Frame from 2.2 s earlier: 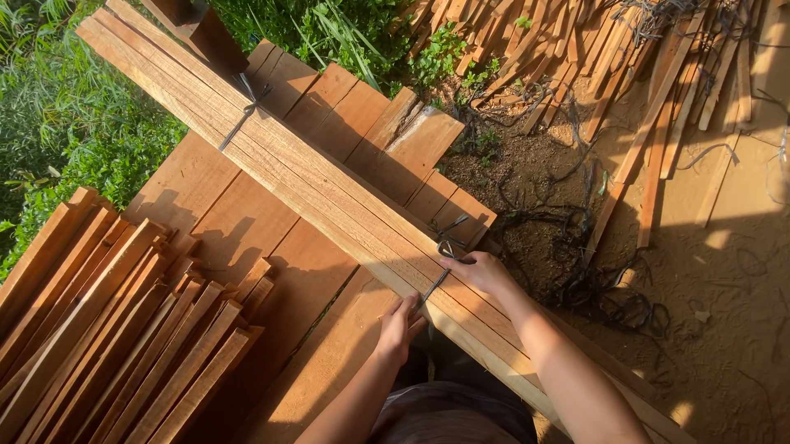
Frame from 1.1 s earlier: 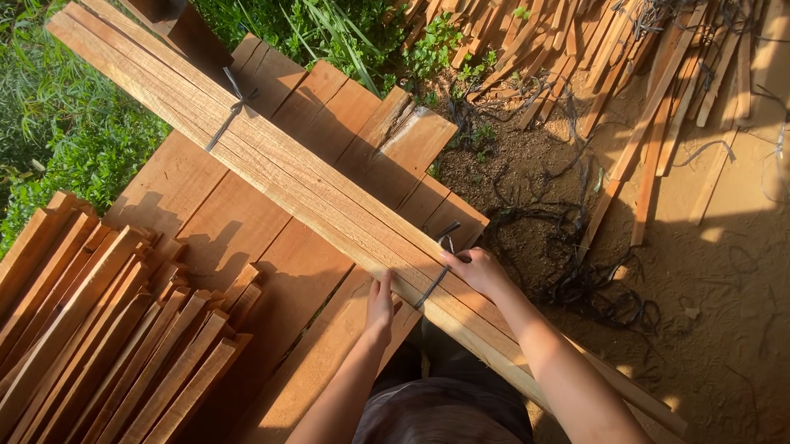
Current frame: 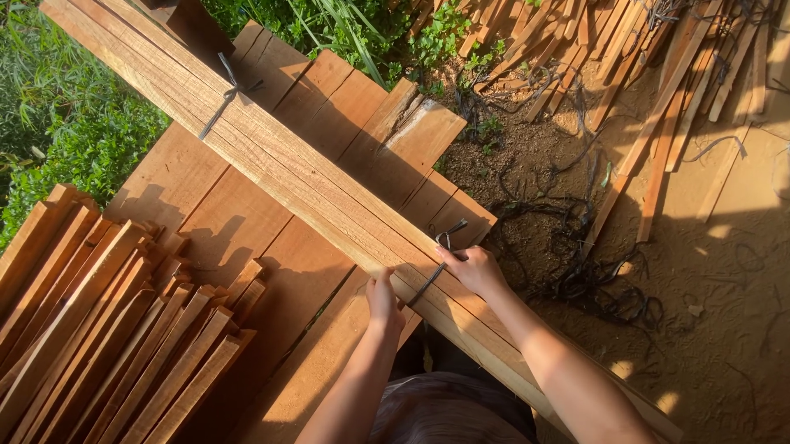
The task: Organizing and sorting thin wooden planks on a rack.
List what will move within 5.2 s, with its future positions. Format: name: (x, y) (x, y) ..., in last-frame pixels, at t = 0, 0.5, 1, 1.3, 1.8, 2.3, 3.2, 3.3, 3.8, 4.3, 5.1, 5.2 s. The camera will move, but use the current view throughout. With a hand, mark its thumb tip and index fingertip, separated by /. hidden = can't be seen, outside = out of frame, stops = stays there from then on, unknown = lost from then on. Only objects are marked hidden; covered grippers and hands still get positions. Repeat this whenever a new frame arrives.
tied bundle of wooden planks: (349, 220) (348, 228) (352, 228) (357, 223) (387, 217) (154, 329) stops
left hand: (395, 270)/(385, 275) (396, 262)/(382, 274) (398, 274)/(383, 278) (391, 279)/(374, 273) (366, 305)/(334, 287) (383, 389)/(349, 367) outside outside outside outside outside outside
right hand: (440, 260)/(450, 265) (421, 259)/(437, 261) (426, 266)/(440, 274) (441, 259)/(451, 249) (427, 278)/(430, 251) (423, 367)/(420, 336) outside outside outside outside outside outside

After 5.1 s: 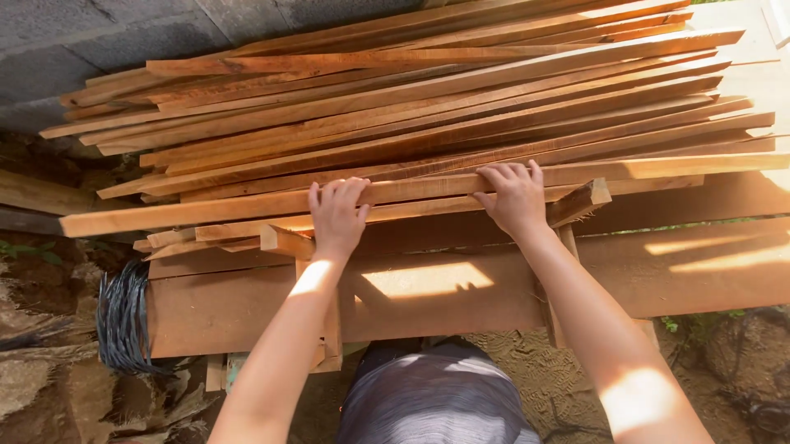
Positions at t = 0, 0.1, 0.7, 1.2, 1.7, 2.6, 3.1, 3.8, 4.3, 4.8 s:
long square-ended wooden plank: (426, 189) (435, 183) (459, 292) (456, 250) (452, 268) (449, 310) (452, 313) (460, 315) stops
pointed wooden plank: (453, 183) (453, 183) (453, 183) (453, 183) (453, 183) (453, 183) (453, 183) (453, 183) (447, 192) (443, 163)
left hand: (369, 208)/(368, 183) (369, 209)/(368, 181) (393, 318)/(392, 295) (386, 273)/(383, 253) (391, 287)/(380, 269) (396, 325)/(386, 309) (396, 324)/(385, 314) (386, 222)/(372, 187) (376, 231)/(367, 193) (395, 172)/(361, 167)
right hand: (475, 197)/(478, 169) (485, 194)/(491, 164) (490, 299)/(492, 278) (470, 259)/(473, 240) (466, 272)/(471, 258) (477, 313)/(480, 299) (477, 316)/(479, 302) (459, 211)/(468, 171) (472, 218)/(475, 180) (479, 184)/(486, 158)

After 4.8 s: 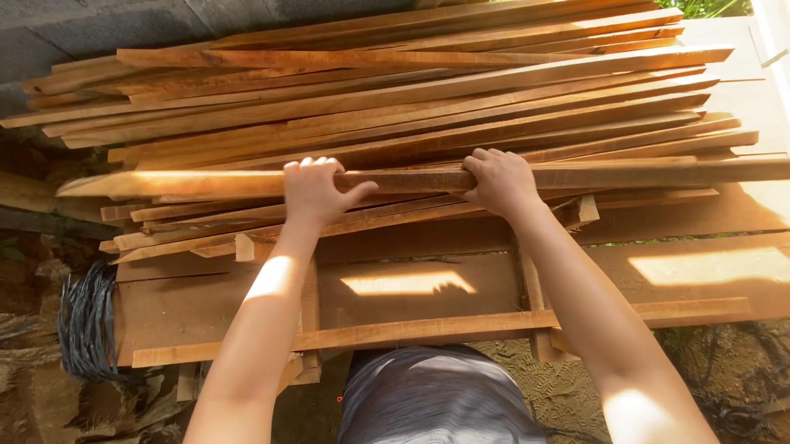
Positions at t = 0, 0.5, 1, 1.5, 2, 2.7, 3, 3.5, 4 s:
pointed wooden plank: (426, 180) (446, 309) (447, 287) (442, 316) (451, 314) (446, 314) stops
short wooden plank: (429, 221) (429, 221) (429, 221) (429, 221) (429, 221) (429, 221) (429, 221) (429, 221) (419, 175)
left hand: (375, 189)/(340, 181) (372, 300)/(357, 317) (374, 292)/(357, 277) (372, 331)/(358, 312) (385, 335)/(377, 304) (381, 336)/(374, 306) (379, 334)/(374, 313) (386, 320)/(372, 312) (355, 204)/(346, 178)
right hand: (462, 200)/(471, 174) (454, 324)/(463, 306) (454, 295)/(463, 277) (451, 319)/(461, 305) (447, 323)/(465, 308) (441, 310)/(444, 306) (431, 321)/(443, 311) (434, 312)/(446, 305) (444, 197)/(450, 174)

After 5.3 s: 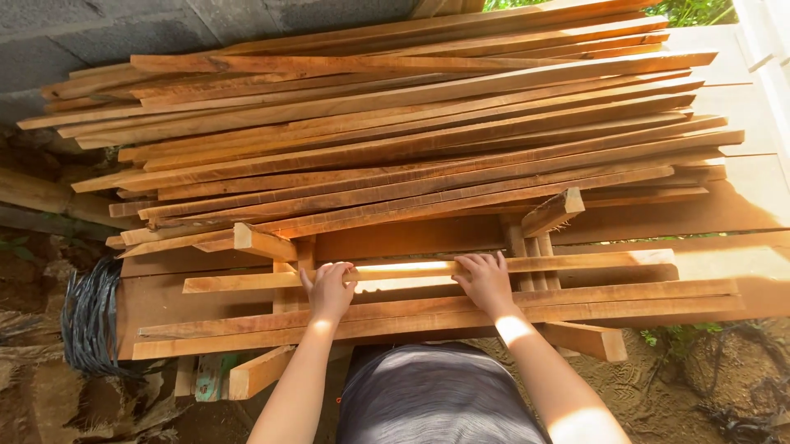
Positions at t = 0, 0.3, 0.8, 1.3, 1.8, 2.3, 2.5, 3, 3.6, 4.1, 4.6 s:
short wooden plank: (428, 269) (437, 266) (441, 293) (437, 287) (436, 290) (430, 287) (429, 279) stops
wooden plank with jagged end: (434, 205) (434, 205) (434, 205) (434, 205) (434, 205) (434, 205) (434, 205) (434, 205) (428, 200) (418, 183) (434, 252)
left hand: (357, 283)/(352, 268) (379, 285)/(363, 263) (383, 320)/(363, 291) (384, 316)/(371, 282) (386, 304)/(375, 285) (390, 303)/(374, 292) (395, 270)/(392, 262) (392, 229)/(370, 179) (370, 230)/(382, 207) (356, 207)/(364, 185) (380, 272)/(378, 261)
right hand: (455, 279)/(456, 259) (447, 274)/(453, 257) (448, 295)/(454, 282) (444, 289)/(450, 278) (446, 291)/(451, 280) (446, 291)/(452, 283) (450, 248)/(452, 243) (440, 204)/(456, 168) (445, 211)/(444, 192) (466, 182)/(460, 171) (453, 262)/(451, 248)

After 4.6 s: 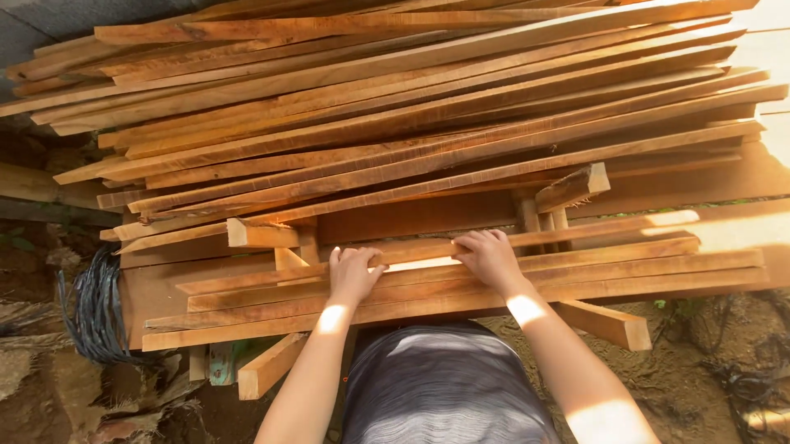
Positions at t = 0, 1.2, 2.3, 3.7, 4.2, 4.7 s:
long square-ended wooden plank: (444, 305) (443, 295) (430, 287) (442, 283) stops
wooden plank with jagged end: (438, 249) (439, 253) (448, 278) (439, 323) (438, 322) (449, 326)
left hand: (382, 270)/(379, 257) (394, 312)/(394, 279) (400, 299)/(388, 289) (401, 335)/(397, 314) (396, 335)/(392, 314) (408, 338)/(402, 318)
right hand: (458, 258)/(456, 243) (434, 276)/(442, 237) (435, 292)/(450, 270) (446, 333)/(452, 310) stops

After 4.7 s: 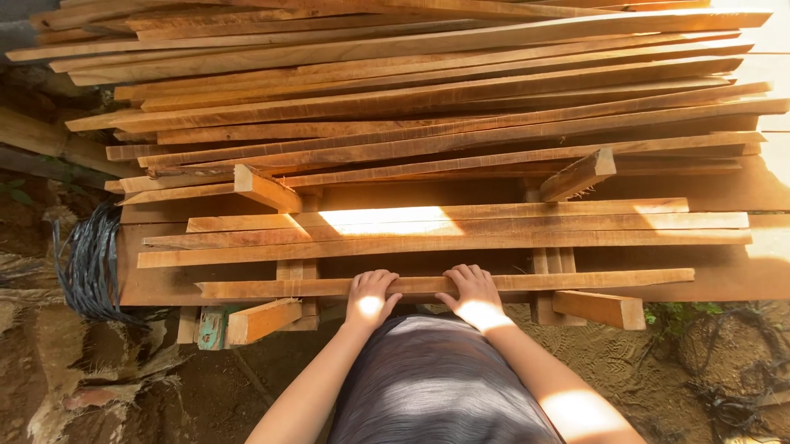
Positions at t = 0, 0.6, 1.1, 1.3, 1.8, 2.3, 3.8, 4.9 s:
long square-ended wooden plank: (438, 243) (438, 243) (434, 236) (437, 248) (439, 264) (440, 250) stops
left hand: (401, 295)/(396, 278) (397, 292)/(395, 275) (395, 290)/(368, 233) (397, 294)/(370, 245) (393, 299)/(391, 282) (399, 294)/(392, 273) stops
right hand: (439, 297)/(446, 275) (432, 280)/(441, 263) (431, 249)/(441, 231) (432, 257)/(442, 238) (427, 270)/(438, 257) (430, 261)/(440, 247) (422, 256)/(430, 242) (428, 259)/(437, 245)

